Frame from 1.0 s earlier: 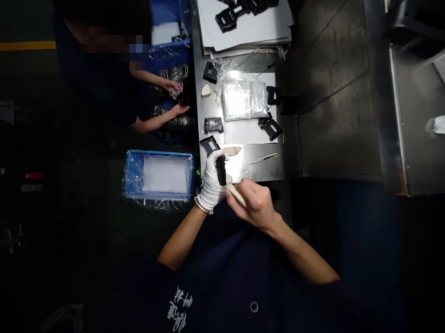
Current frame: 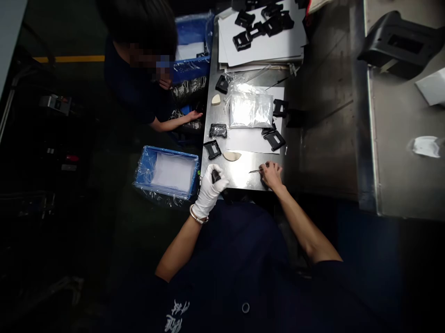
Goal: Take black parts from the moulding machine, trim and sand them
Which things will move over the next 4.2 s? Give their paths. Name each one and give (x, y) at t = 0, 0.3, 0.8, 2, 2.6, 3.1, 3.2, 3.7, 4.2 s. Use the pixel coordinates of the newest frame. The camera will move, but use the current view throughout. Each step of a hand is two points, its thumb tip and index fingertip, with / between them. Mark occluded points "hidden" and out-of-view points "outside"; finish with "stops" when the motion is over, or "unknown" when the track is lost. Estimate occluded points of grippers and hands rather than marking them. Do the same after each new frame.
black plastic moulded part: (216, 177) (217, 174) (229, 174) (244, 176) (246, 173) (243, 164) (243, 164) (249, 169) (244, 178)
slim metal trimming knife: (260, 169) (260, 160) (252, 186) (269, 179) (271, 173) (258, 181) (258, 181) (273, 163) (266, 175)
left hand: (234, 179)/(222, 173) (237, 181)/(221, 157) (250, 187)/(238, 158) (232, 164)/(236, 170) (249, 181)/(248, 179) (246, 175)/(243, 173) (246, 175)/(243, 174) (250, 186)/(249, 185) (255, 183)/(252, 172)
right hand: (262, 171)/(261, 168) (263, 164)/(261, 163) (248, 187)/(255, 191) (254, 180)/(253, 180) (263, 178)/(257, 170) (255, 183)/(254, 183) (254, 182)/(254, 182) (268, 162)/(268, 166) (253, 181)/(252, 173)

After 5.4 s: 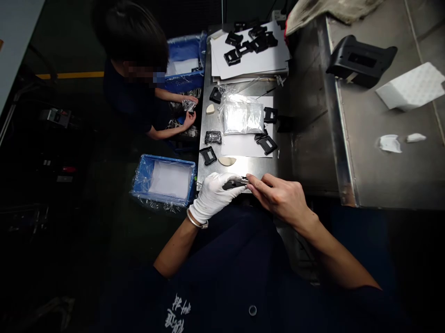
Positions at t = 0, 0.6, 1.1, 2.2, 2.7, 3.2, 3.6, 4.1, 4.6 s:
black plastic moulded part: (234, 183) (235, 184) (235, 183) (237, 182) (235, 179) (235, 180) (234, 183) (241, 190) (245, 189)
slim metal trimming knife: (249, 183) (249, 184) (249, 186) (250, 183) (256, 183) (257, 177) (258, 177) (268, 188) (273, 193)
left hand: (247, 188)/(242, 178) (247, 188)/(241, 178) (247, 188)/(242, 178) (250, 189)/(249, 180) (249, 185)/(246, 175) (248, 188)/(244, 177) (249, 190)/(244, 181) (252, 198)/(250, 189) (253, 197)/(251, 195)
right hand: (252, 187)/(248, 176) (252, 187)/(257, 185) (253, 188)/(254, 184) (254, 188)/(256, 184) (254, 185)/(255, 181) (246, 182)/(244, 178) (247, 184)/(247, 184) (253, 192)/(251, 190) (257, 197)/(255, 194)

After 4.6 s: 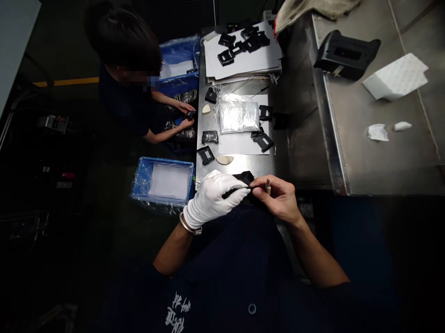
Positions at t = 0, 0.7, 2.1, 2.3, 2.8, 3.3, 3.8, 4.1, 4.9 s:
left hand: (248, 191)/(246, 189) (237, 179)/(241, 186) (248, 185)/(239, 189) (252, 192)/(238, 190) (254, 191)/(240, 191) (255, 192)/(240, 194) (259, 202)/(242, 197) (255, 194)/(242, 198) (255, 193)/(245, 200)
right hand: (252, 190)/(250, 188) (251, 190)/(249, 186) (249, 190)/(248, 188) (249, 190)/(248, 189) (250, 188)/(250, 190) (252, 189)/(252, 192) (252, 193)/(252, 195) (252, 194)/(253, 196) (255, 195)/(256, 199)

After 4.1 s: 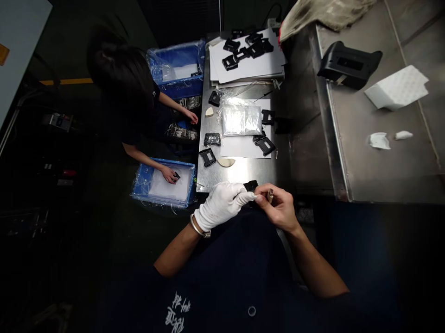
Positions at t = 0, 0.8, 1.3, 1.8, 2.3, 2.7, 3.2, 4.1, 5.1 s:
slim metal trimming knife: (270, 195) (273, 197) (274, 197) (277, 197) (278, 199) (278, 198) (282, 198) stops
left hand: (257, 197)/(245, 201) (257, 197)/(247, 203) (259, 199)/(249, 202) (263, 206)/(248, 202) (267, 207)/(250, 204) (265, 203)/(250, 204) (269, 206)/(252, 202) (268, 204)/(253, 202) (264, 203)/(258, 202)
right hand: (255, 197)/(255, 199) (258, 199)/(258, 202) (259, 198)/(260, 202) (260, 199)/(260, 203) (261, 200)/(262, 204) (262, 200)/(263, 203) (264, 199)/(264, 202) (266, 195)/(264, 201) (268, 195)/(265, 202)

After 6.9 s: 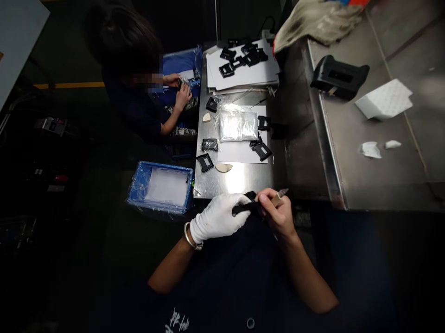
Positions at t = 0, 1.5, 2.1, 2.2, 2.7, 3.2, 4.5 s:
black plastic moulded part: (245, 204) (170, 163) (200, 168) (210, 169) (253, 180) (254, 187) (235, 183)
slim metal trimming knife: (279, 197) (246, 172) stops
small clear plastic bag: hidden (235, 132) (240, 164) (244, 170) (271, 195) (271, 199) (242, 186)
left hand: (249, 209)/(251, 210) (172, 168)/(174, 162) (204, 171)/(204, 166) (215, 172)/(214, 169) (245, 170)/(255, 185) (246, 173)/(255, 192) (243, 186)/(238, 186)
right hand: (259, 194)/(255, 201) (236, 129)/(236, 127) (238, 151)/(243, 160) (245, 161)/(249, 167) (277, 186)/(278, 192) (277, 189)/(278, 196) (240, 190)/(242, 195)

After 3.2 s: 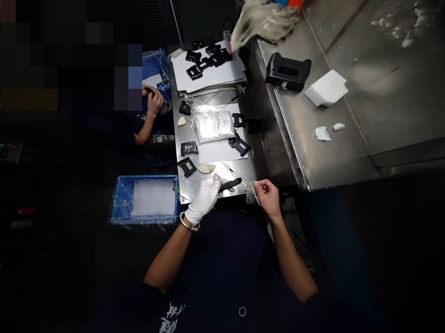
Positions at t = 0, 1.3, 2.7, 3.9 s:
black plastic moulded part: (230, 184) (216, 183) (219, 183) (202, 232)
small clear plastic bag: (252, 192) (222, 185) (222, 186) (202, 232)
left hand: (220, 173)/(233, 189) (224, 185)/(220, 185) (223, 188)/(226, 185) (196, 225)/(201, 222)
right hand: (254, 182)/(257, 188) (220, 189)/(224, 193) (221, 185)/(222, 188) (204, 230)/(207, 225)

